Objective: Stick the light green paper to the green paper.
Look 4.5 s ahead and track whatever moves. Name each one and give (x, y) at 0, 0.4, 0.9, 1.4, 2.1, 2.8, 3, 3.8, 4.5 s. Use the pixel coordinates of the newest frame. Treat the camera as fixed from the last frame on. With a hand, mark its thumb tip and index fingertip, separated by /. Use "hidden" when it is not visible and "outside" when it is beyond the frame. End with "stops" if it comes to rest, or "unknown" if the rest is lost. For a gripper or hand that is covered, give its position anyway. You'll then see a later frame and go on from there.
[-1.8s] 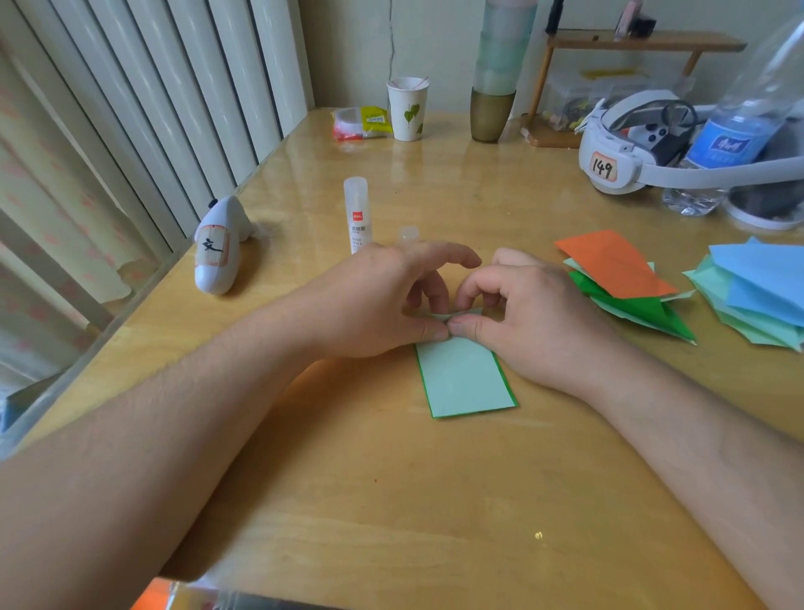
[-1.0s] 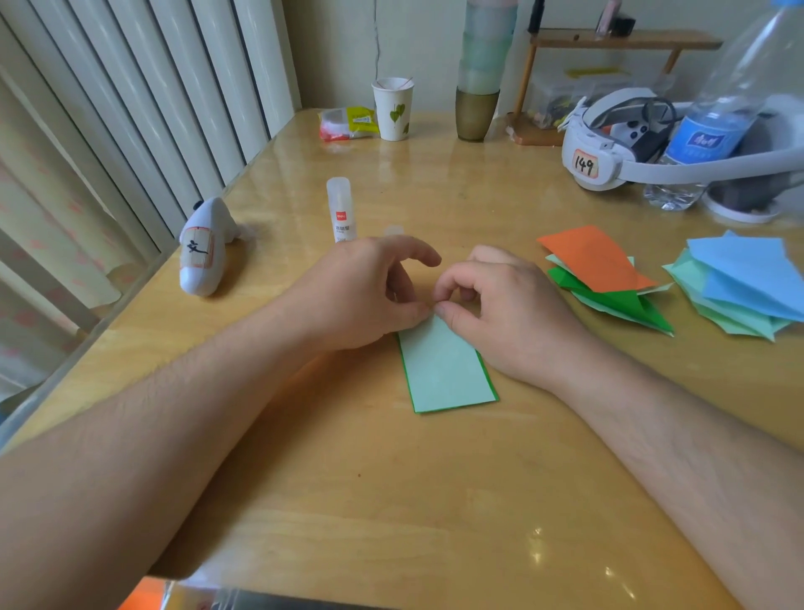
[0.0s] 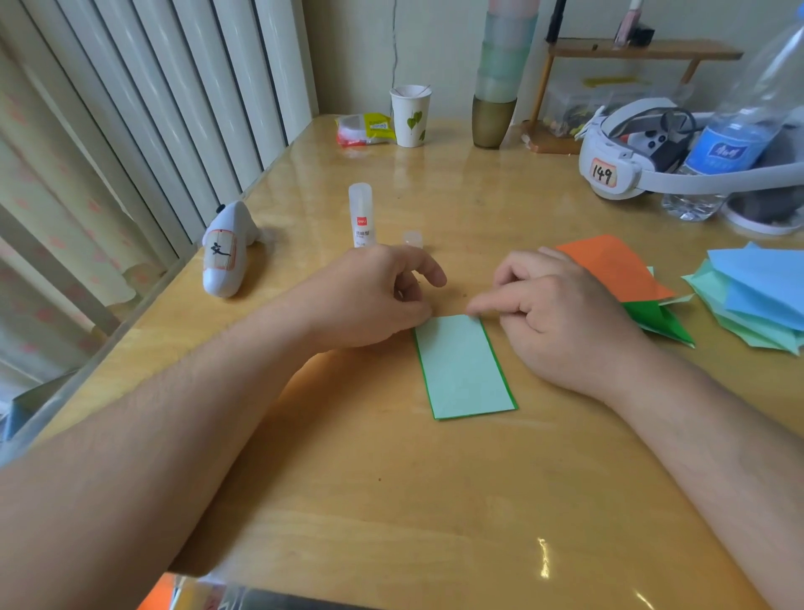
light green paper with green backing: (462, 366) (462, 366) (462, 366) (461, 365) (448, 341) (460, 249) (468, 227) (463, 187) (480, 179)
left hand: (423, 305)/(442, 284) (438, 309)/(444, 288) (453, 369)/(450, 294) (450, 368)/(406, 318) (438, 304)/(425, 253) (449, 232)/(449, 246) (464, 203)/(454, 227) (452, 180)/(424, 233) (435, 218)/(448, 218)
right hand: (517, 303)/(464, 309) (505, 301)/(472, 303) (515, 307)/(477, 314) (470, 316)/(464, 311) (440, 283)/(450, 288) (477, 192)/(475, 201) (489, 181)/(459, 218) (469, 186)/(486, 249) (490, 215)/(473, 212)

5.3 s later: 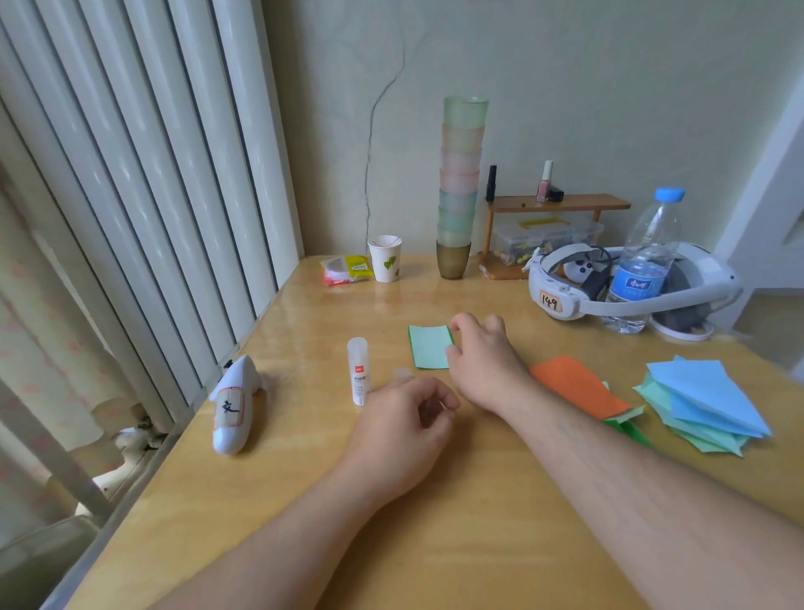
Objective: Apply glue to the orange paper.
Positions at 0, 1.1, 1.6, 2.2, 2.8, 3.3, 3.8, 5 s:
orange paper: (579, 386) (611, 342) (488, 396) (473, 520) (472, 518) (484, 531) stops
white glue stick: (359, 371) (359, 371) (359, 371) (359, 371) (359, 371) (376, 359) (502, 432) (460, 428)
left hand: (447, 411)/(454, 411) (466, 429)/(472, 430) (485, 420)/(487, 395) (418, 463)/(460, 466) (322, 364)/(311, 328) (399, 370)/(387, 371) (495, 442)/(498, 461) (442, 505)/(407, 447)
right hand: (452, 346)/(448, 331) (620, 347)/(622, 307) (490, 421)/(516, 363) (532, 466)/(497, 484) (471, 495)/(457, 443) (469, 485)/(447, 427) (474, 453)/(467, 381) (426, 418)/(459, 439)

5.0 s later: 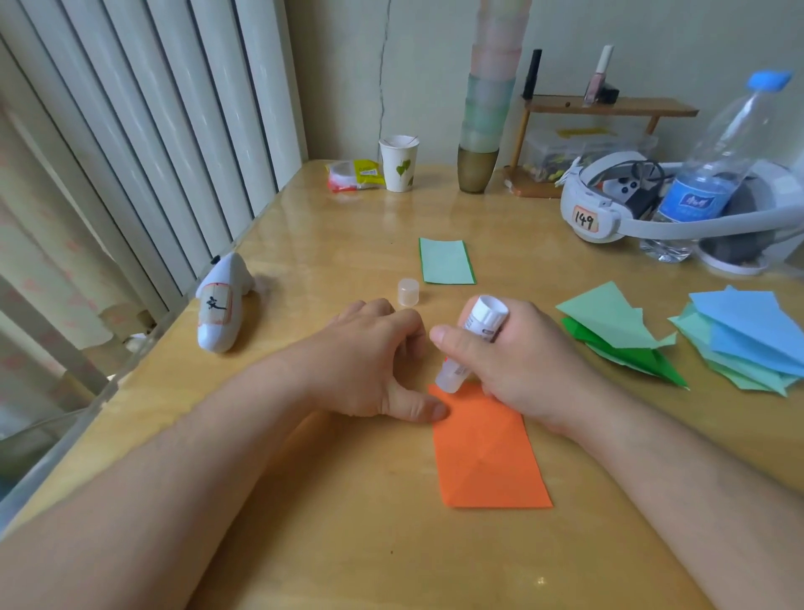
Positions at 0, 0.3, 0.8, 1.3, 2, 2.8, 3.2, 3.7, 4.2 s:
white glue stick: (472, 340) (464, 341) (448, 346) (486, 347) (530, 315) (501, 354) (520, 349) (486, 343) (470, 357)
left hand: (444, 419)/(410, 359) (444, 417)/(410, 353) (452, 418)/(427, 351) (454, 421)/(420, 358) (454, 422)/(420, 359) (446, 420)/(415, 364) (446, 423)/(415, 366) (415, 375)/(404, 346) (431, 383)/(412, 350)
right hand: (434, 328)/(469, 354) (428, 337)/(459, 352) (414, 352)/(449, 357) (450, 352)/(481, 360) (495, 310)/(524, 327) (466, 359)/(499, 359) (486, 353)/(518, 354) (445, 337)/(480, 346) (437, 365)/(469, 361)

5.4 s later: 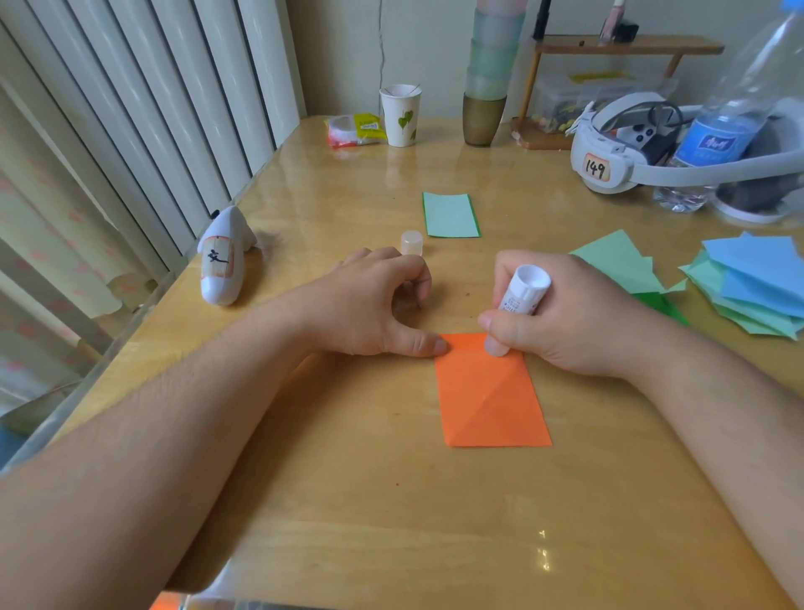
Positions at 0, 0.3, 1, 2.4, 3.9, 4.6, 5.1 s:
white glue stick: (518, 306) (535, 298) (473, 301) (471, 310) (480, 314) (561, 293) (483, 319)
left hand: (448, 351)/(418, 307) (447, 351)/(419, 306) (441, 330)/(415, 299) (442, 347)/(419, 302) stops
right hand: (481, 320)/(509, 315) (502, 311)/(532, 306) (438, 312)/(466, 310) (436, 320)/(462, 315) (446, 323)/(477, 316) (521, 294)/(553, 297) (445, 329)/(475, 324)

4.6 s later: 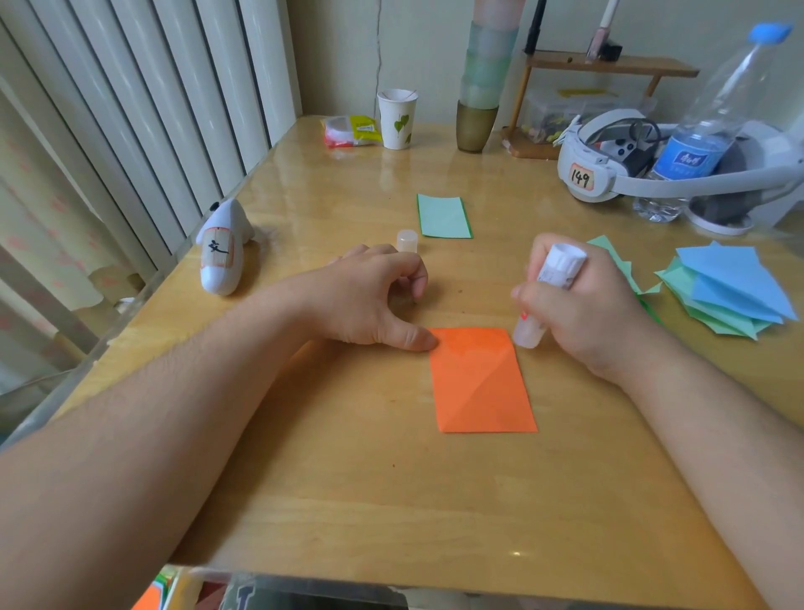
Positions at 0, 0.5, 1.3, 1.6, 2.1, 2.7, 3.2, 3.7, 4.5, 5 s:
white glue stick: (549, 291) (477, 313) (547, 297) (499, 307) (486, 315) (531, 313) (550, 273) (523, 288) (500, 325) (543, 318)
right hand: (512, 290)/(541, 294) (441, 322)/(469, 318) (516, 301)/(541, 302) (461, 310)/(490, 310) (450, 328)/(480, 319) (493, 324)/(519, 323) (551, 228)/(539, 266) (510, 304)/(498, 290) (451, 353)/(466, 329) (516, 340)/(517, 332)

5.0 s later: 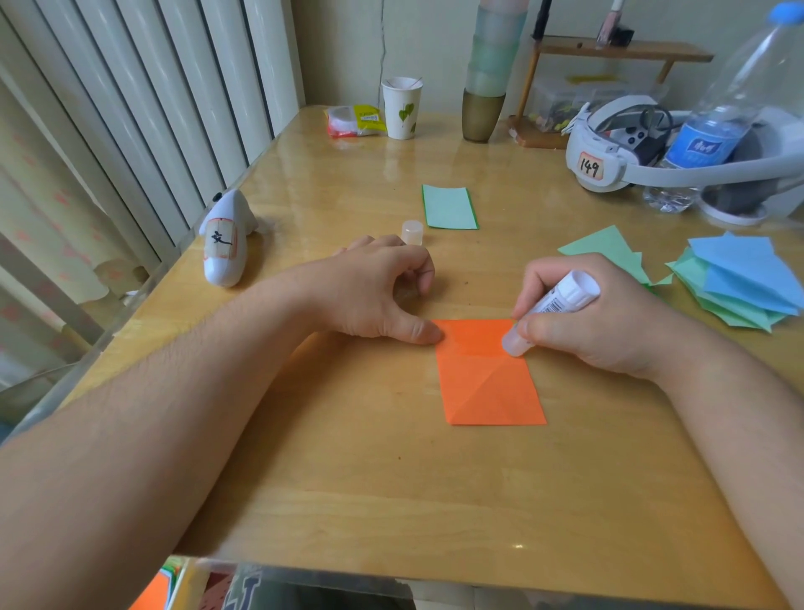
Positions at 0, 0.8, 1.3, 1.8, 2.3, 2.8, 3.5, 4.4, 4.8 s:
white glue stick: (551, 309) (498, 321) (552, 315) (533, 304) (527, 326) (568, 308) (516, 330) (520, 322) (520, 335)
left hand: (442, 339)/(421, 297) (444, 341)/(424, 295) (445, 341)/(422, 297) (446, 341)/(423, 298) (446, 341)/(421, 299) (445, 341)/(422, 298) (448, 353)/(424, 300) (448, 357)/(431, 295) (450, 361)/(433, 293)
right hand: (524, 331)/(524, 324) (463, 343)/(472, 322) (521, 344)/(530, 324) (497, 323)/(510, 315) (489, 353)/(502, 333) (541, 332)/(551, 324) (480, 358)/(493, 340) (489, 343)/(494, 330) (477, 371)/(496, 346)

